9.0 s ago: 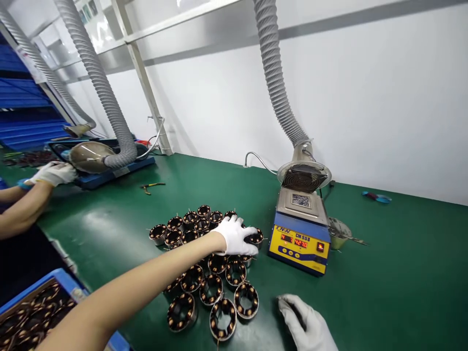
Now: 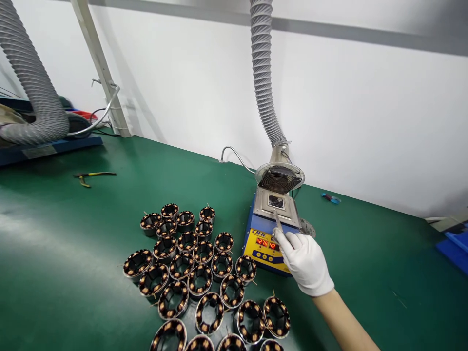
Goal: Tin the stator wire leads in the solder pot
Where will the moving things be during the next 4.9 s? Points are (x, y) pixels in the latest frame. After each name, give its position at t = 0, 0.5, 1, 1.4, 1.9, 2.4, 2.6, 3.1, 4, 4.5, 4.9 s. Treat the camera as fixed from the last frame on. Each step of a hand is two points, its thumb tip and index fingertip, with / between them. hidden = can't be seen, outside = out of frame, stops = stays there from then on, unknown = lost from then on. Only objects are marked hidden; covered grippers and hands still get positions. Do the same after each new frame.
copper-wound stator: (232, 344) (232, 344) (232, 344) outside outside outside outside outside outside outside outside
copper-wound stator: (271, 347) (271, 347) (271, 347) outside outside stops
thin metal solder scraper: (278, 221) (318, 235) (323, 243) stops
right hand: (287, 239)/(277, 231) (324, 230)/(322, 233) (318, 332)/(314, 307) outside outside outside outside outside outside outside unknown

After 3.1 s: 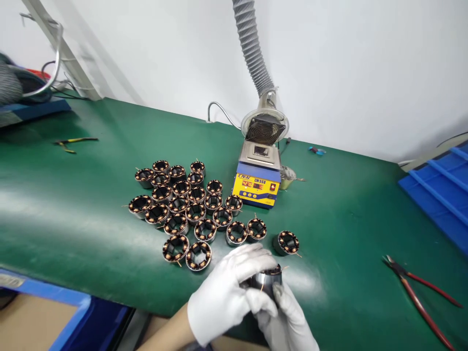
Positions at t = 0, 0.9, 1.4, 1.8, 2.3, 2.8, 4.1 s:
copper-wound stator: (266, 285) (264, 294) (272, 295) (264, 299) (265, 298) (276, 296) (272, 299)
left hand: (273, 297)/(279, 271) (256, 250)/(265, 263) (271, 293)/(274, 271) (263, 270)/(266, 255) (255, 243)/(260, 243) (264, 267)/(262, 245) (259, 269)/(256, 261)
right hand: (276, 286)/(264, 271) (276, 287)/(256, 276) (284, 275)/(253, 278) unknown

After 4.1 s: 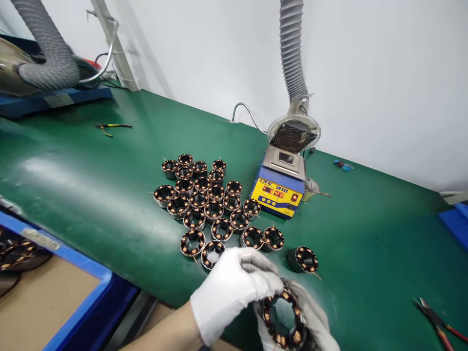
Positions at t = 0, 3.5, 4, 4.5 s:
copper-wound stator: (284, 316) (318, 146) (317, 173) (308, 212)
right hand: (259, 303)/(287, 292) (317, 126)/(313, 132) (294, 176)/(318, 153) (293, 212)/(315, 189)

